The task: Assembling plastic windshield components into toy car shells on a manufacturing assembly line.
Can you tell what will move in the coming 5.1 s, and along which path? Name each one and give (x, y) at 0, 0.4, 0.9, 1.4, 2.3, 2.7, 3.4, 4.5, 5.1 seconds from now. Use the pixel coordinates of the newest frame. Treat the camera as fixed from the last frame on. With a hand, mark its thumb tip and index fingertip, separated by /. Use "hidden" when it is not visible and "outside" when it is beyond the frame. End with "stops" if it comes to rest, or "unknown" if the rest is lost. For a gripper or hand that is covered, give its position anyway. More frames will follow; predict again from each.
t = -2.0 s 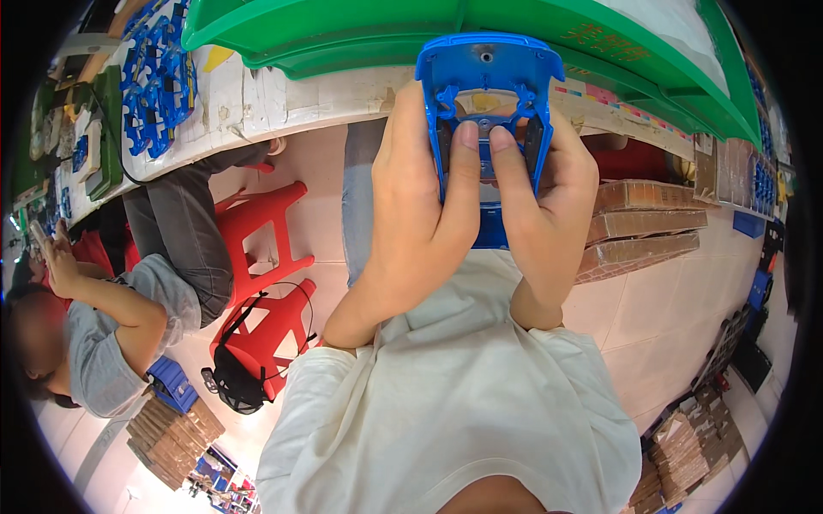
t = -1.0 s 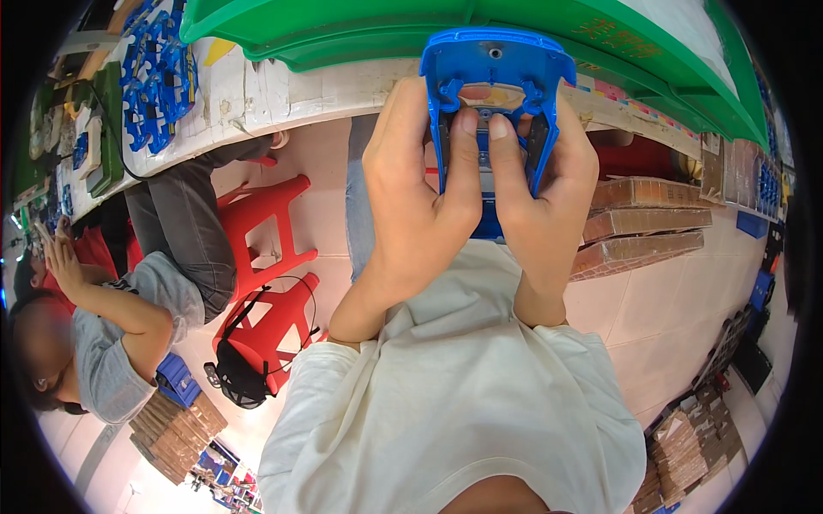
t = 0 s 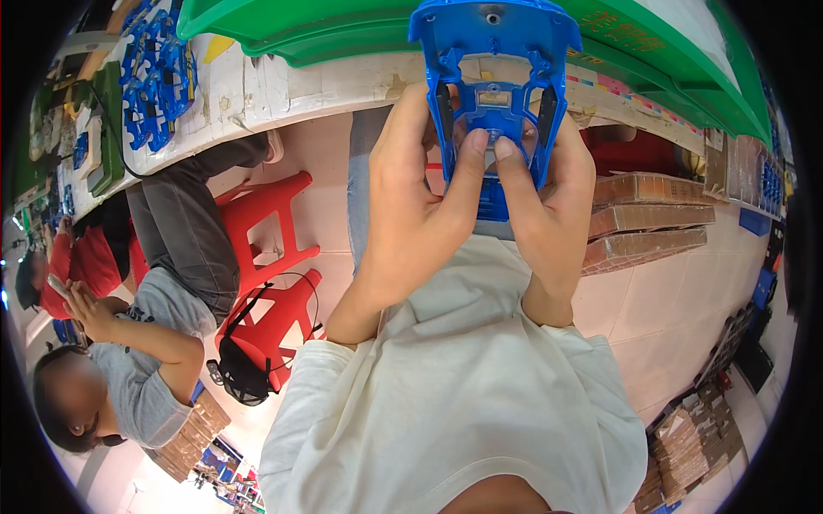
blue toy car shell: (494, 100) (498, 99) (507, 103) (499, 110) (468, 113) (468, 114) (396, 141) (120, 26) hidden
left hand: (480, 134)/(466, 95) (478, 139)/(466, 93) (483, 144)/(472, 97) (483, 142)/(471, 100) (451, 110)/(433, 87) (446, 113)/(433, 88) (466, 149)/(332, 92) (135, 19)/(111, 31) (129, 30)/(119, 40)
right hand: (503, 142)/(516, 139) (508, 142)/(513, 135) (512, 149)/(510, 129) (514, 143)/(511, 129) (482, 147)/(490, 136) (480, 139)/(487, 134) (429, 158)/(446, 140) (391, 217)/(389, 183) (406, 201)/(406, 180)

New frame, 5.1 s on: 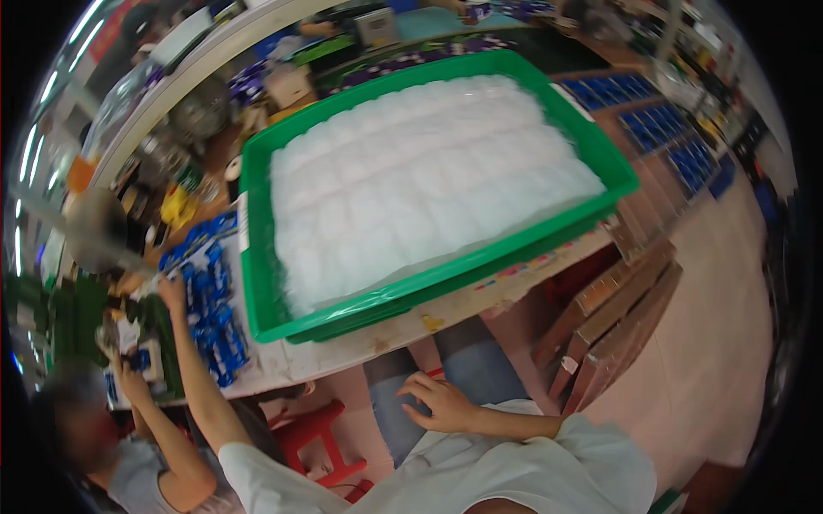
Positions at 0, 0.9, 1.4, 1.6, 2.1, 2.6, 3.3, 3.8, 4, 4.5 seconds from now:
blue toy car shell: hidden hidden hidden (580, 128) (615, 130) (674, 270) (541, 383) (485, 392) (482, 391) (482, 379)
clear plastic windshield: hidden hidden hidden hidden (557, 127) (521, 263) (483, 357) (344, 341) (363, 352) (426, 352)
left hand: (167, 273)/(159, 278) (546, 146)/(530, 127) (545, 149)/(534, 132) (554, 156)/(543, 144) (545, 135)/(538, 140) (504, 296)/(500, 291) (472, 387)/(468, 378) (353, 372)/(347, 369) (364, 374)/(358, 371) (417, 380)/(413, 371)
right hand: (408, 409)/(403, 397) (604, 145)/(605, 136) (569, 144)/(568, 131) (576, 138)/(585, 125) (604, 124)/(620, 121) (700, 273)/(683, 223) (582, 389)/(496, 343) (493, 389)/(449, 357) (491, 390)/(450, 358) (507, 374)/(438, 340)

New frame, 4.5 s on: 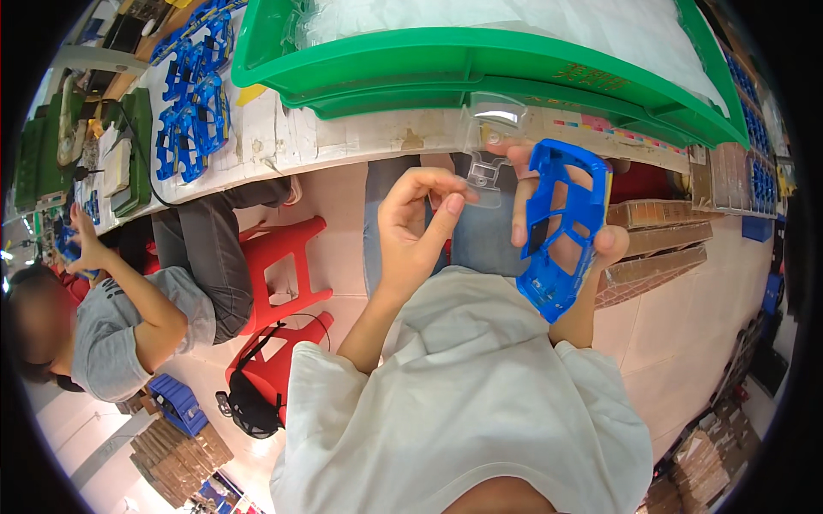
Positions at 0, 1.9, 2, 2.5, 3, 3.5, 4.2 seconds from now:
blue toy car shell: (563, 227) (564, 188) (564, 189) (572, 191) (566, 187) (508, 205) (494, 186)
clear plastic windshield: (486, 162) (571, 214) (570, 212) (572, 200) (569, 191) (516, 215) (499, 188)
left hand: (459, 197)/(457, 183) (556, 293)/(571, 286) (557, 290)/(572, 283) (555, 283)/(574, 270) (601, 312)/(570, 225) (517, 200)/(504, 154) (490, 175)/(479, 169)
right hand: (607, 235)/(511, 150) (498, 238)/(561, 214) (500, 235)/(561, 211) (595, 260)/(624, 223) (593, 279)/(616, 224) (482, 264)/(592, 265) (507, 189)/(514, 179)

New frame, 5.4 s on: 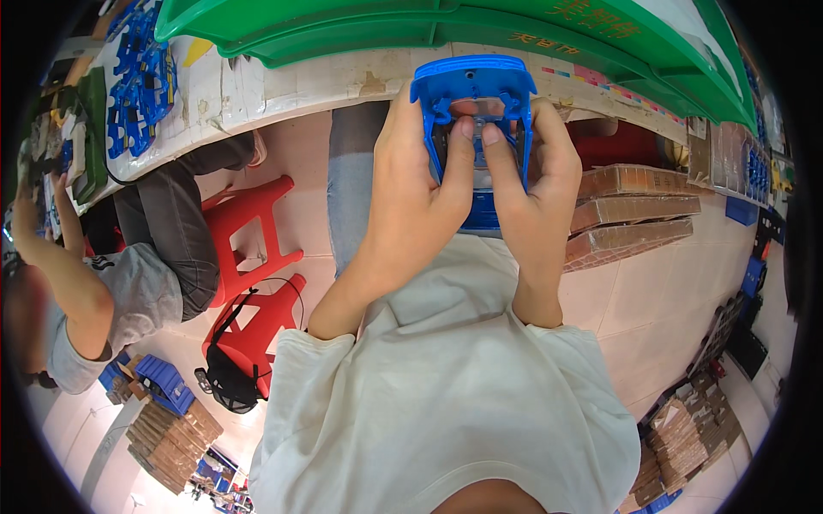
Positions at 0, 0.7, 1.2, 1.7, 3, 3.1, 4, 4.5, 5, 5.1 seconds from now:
blue toy car shell: (477, 135) (481, 135) (468, 132) (449, 123) (450, 116) (449, 116) (416, 95) (433, 90) stops
clear plastic windshield: (478, 139) (482, 138) (468, 135) (452, 125) (453, 116) (452, 116) (429, 90) (440, 87) stops
left hand: (472, 122)/(458, 110) (468, 126)/(467, 98) (461, 119)/(456, 92) (441, 116)/(438, 96) (442, 110)/(439, 89) (442, 108)/(439, 88) (408, 92)/(402, 77) (444, 120)/(414, 75) (448, 122)/(414, 79) (451, 119)/(418, 78)
right hand: (486, 129)/(504, 135) (493, 126)/(509, 137) (482, 125)/(494, 125) (464, 117)/(466, 105) (467, 110)/(480, 111) (468, 109)/(480, 110) (453, 135)/(450, 123) (465, 120)/(466, 123) stops

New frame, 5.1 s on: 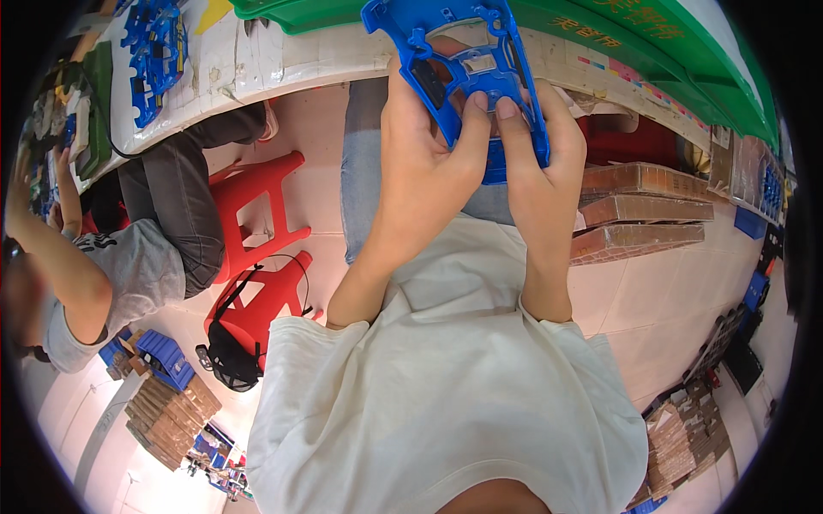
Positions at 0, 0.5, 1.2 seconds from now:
blue toy car shell: (465, 71) (470, 85) (494, 91)
clear plastic windshield: (477, 67) (480, 86) (496, 94)
left hand: (488, 98)/(456, 52) (462, 77)/(457, 62) (478, 83)/(461, 73)
right hand: (504, 106)/(506, 109) (496, 98)/(503, 87) (510, 87)/(524, 86)

